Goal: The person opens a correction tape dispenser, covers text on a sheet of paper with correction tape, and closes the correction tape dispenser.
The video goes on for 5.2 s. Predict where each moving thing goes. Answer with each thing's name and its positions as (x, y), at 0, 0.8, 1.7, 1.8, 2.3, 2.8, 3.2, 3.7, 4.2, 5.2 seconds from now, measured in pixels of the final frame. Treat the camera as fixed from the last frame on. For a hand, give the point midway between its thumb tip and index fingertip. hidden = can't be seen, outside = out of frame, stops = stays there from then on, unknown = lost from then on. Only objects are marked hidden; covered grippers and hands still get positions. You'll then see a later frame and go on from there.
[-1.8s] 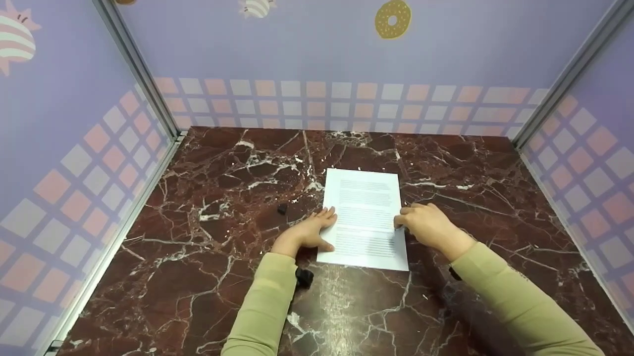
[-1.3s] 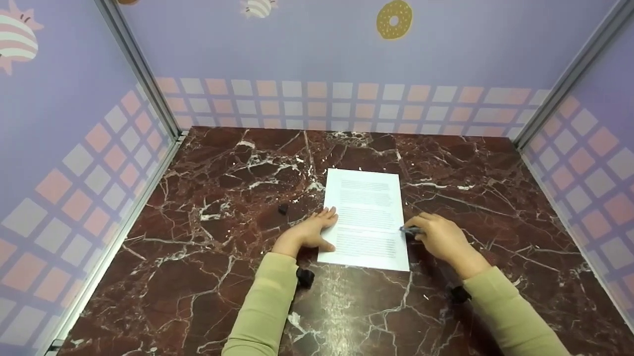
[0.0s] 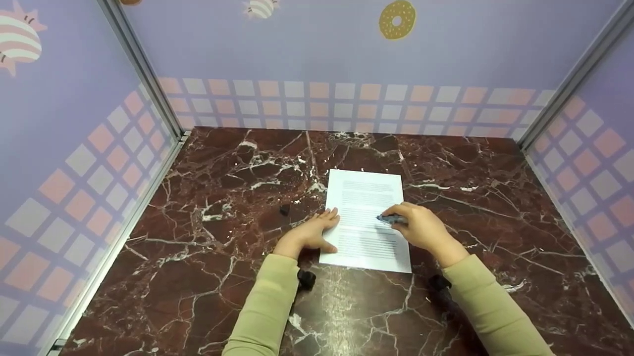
blue correction tape dispenser: (392, 220) (371, 219) (361, 217) (362, 215) (364, 214) (363, 215) (362, 215) (362, 215) (363, 214) (357, 221)
left hand: (335, 228) (335, 228) (335, 217) (335, 213) (336, 206) (339, 208) (338, 207) (337, 207) (336, 206) (327, 211)
right hand: (384, 217) (362, 218) (350, 215) (351, 213) (352, 211) (352, 212) (351, 212) (351, 212) (351, 212) (347, 220)

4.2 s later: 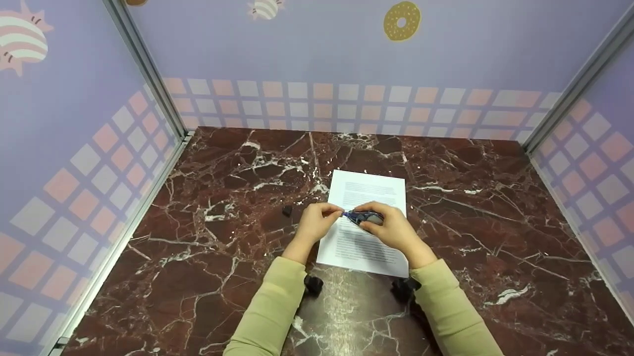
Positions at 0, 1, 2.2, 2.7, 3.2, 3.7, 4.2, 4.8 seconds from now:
blue correction tape dispenser: (366, 217) (359, 223) (352, 228) (350, 228) (350, 228) (353, 227) (355, 227) (359, 228)
left hand: (338, 208) (330, 213) (333, 227) unknown
right hand: (354, 214) (350, 222) (346, 226) (345, 228) (346, 228) (348, 228) (351, 228) (355, 228)

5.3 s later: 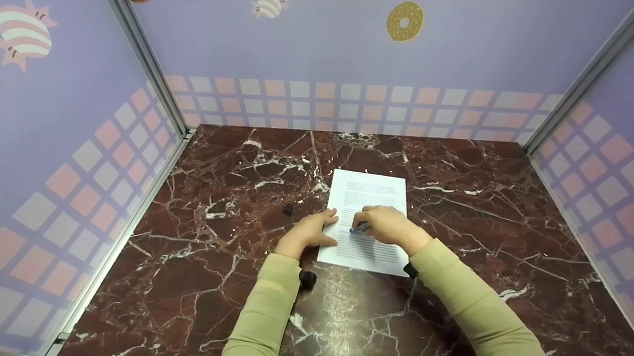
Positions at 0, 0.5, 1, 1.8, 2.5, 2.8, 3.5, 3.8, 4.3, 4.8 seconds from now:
blue correction tape dispenser: (361, 227) (364, 229) (367, 229) (370, 229) (372, 229) (373, 229) (375, 230) stops
right hand: (357, 228) (360, 228) (362, 228) (365, 229) (367, 230) (369, 230) (371, 230) stops

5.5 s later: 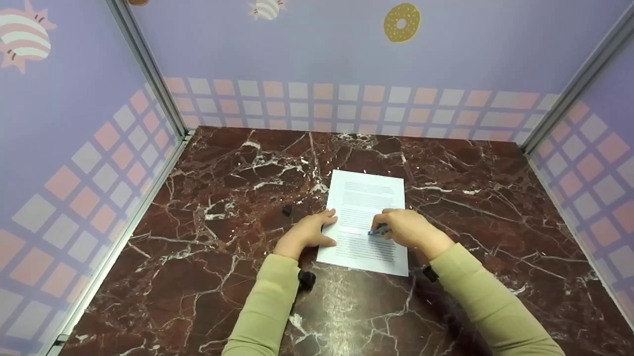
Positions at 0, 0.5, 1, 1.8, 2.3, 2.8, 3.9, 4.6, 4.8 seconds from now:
blue correction tape dispenser: (380, 230) (383, 230) (384, 230) (387, 231) (389, 232) (391, 231) (395, 232) stops
right hand: (376, 230) (378, 231) (380, 231) (383, 231) (386, 231) (387, 232) (392, 233) stops

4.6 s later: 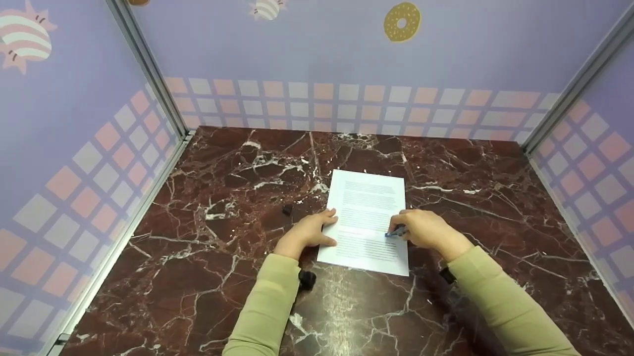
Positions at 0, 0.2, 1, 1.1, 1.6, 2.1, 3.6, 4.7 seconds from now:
blue correction tape dispenser: (398, 231) (399, 231) (402, 232) (403, 231) (404, 232) (407, 232) (411, 233) (411, 235)
right hand: (395, 231) (395, 232) (398, 232) (398, 232) (401, 233) (403, 234) stops

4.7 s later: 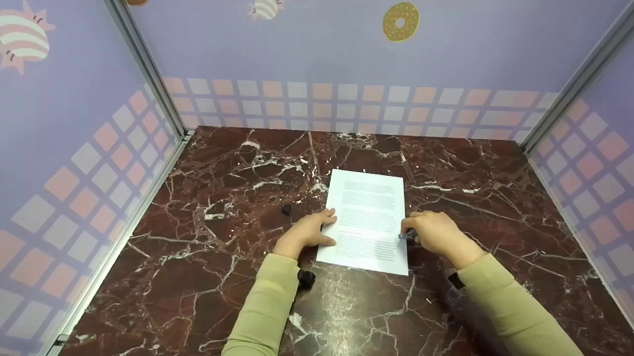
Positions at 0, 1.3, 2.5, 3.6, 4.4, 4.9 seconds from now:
blue correction tape dispenser: (410, 234) (420, 225) (399, 216) (374, 224) stops
small dark dispenser cap: (286, 210) (286, 210) hidden (291, 206) (344, 208) (349, 212)
left hand: (332, 226) (333, 226) (302, 194) (296, 202) (345, 206) (350, 210)
right hand: (407, 233) (410, 221) (389, 204) (361, 212) stops

